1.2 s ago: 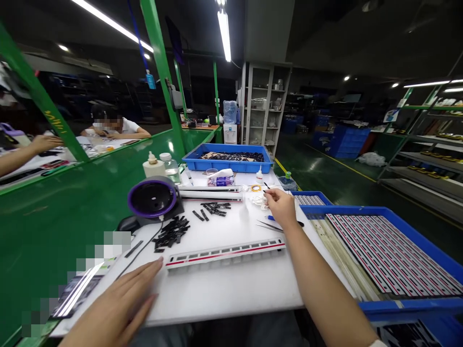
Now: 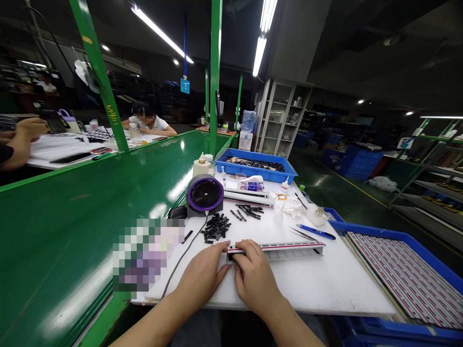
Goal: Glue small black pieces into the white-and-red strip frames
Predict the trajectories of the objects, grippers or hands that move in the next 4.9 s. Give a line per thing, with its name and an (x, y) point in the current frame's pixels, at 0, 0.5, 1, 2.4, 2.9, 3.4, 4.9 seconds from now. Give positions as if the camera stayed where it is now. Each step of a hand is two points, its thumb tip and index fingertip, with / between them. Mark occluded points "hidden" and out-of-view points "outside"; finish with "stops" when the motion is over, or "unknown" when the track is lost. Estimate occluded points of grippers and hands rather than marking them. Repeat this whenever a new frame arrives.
small white glue bottle: (278, 215) (278, 215) (278, 213) (262, 230) (251, 235) (251, 234) (254, 231)
left hand: (226, 262)/(229, 244) (220, 261)/(231, 257) (236, 258)/(230, 260) (240, 258)/(232, 258) (241, 258)/(235, 253) (241, 257)/(235, 253) (240, 258)/(233, 256)
right hand: (241, 269)/(230, 260) (286, 247)/(279, 238) (277, 217)/(276, 212) (253, 225)/(251, 236) (242, 230)/(245, 244) (241, 230)/(246, 245) (242, 229)/(253, 245)

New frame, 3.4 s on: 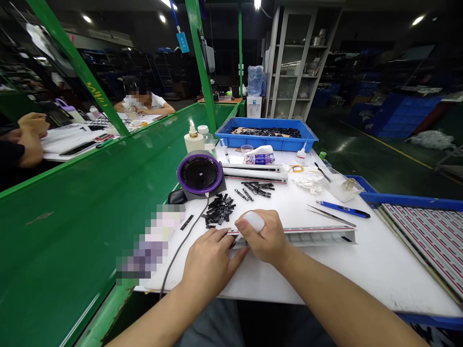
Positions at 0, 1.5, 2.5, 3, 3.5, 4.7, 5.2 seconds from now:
white-and-red strip frame: (292, 235) (292, 235) (295, 236) (284, 239) (277, 239) (280, 238) (277, 240)
small white glue bottle: (252, 223) (253, 221) (271, 213) (301, 171) (280, 191) stops
thin metal rod: hidden hidden hidden hidden hidden (375, 164) (299, 210)
left hand: (244, 246)/(237, 241) (243, 246)/(235, 244) (242, 246)/(233, 243) (241, 247)/(231, 247) stops
right hand: (236, 221)/(244, 237) (237, 220)/(253, 238) (259, 206)/(255, 221) (303, 170)/(297, 163) (279, 196)/(278, 190) (385, 156)/(382, 160) (327, 195)/(322, 197)

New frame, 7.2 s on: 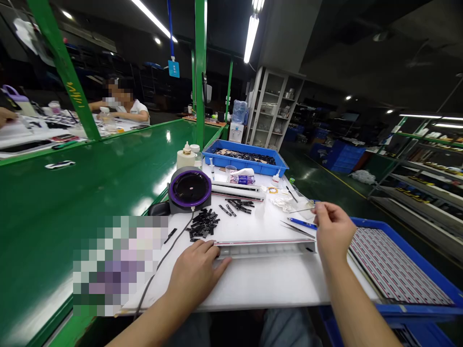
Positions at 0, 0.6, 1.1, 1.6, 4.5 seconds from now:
thin metal rod: (302, 210) (313, 198) hidden hidden hidden
left hand: (228, 257)/(218, 258) (228, 255)/(218, 256) (228, 256)/(217, 256) (224, 255)/(215, 257) (20, 279)/(12, 266)
right hand: (318, 205)/(315, 205) (320, 190)/(320, 192) (291, 258)/(290, 237) (293, 256)/(292, 239) (315, 237)/(304, 228)

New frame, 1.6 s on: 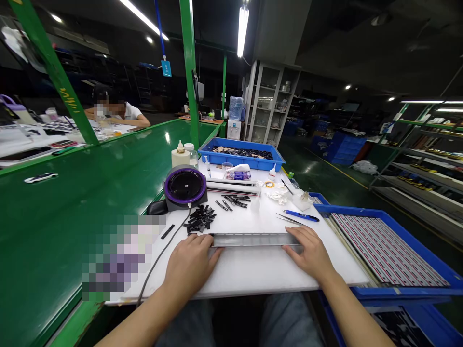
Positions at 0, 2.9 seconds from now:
left hand: (219, 247)/(211, 249) (25, 274)/(18, 264)
right hand: (286, 246)/(285, 230) (306, 227)/(297, 219)

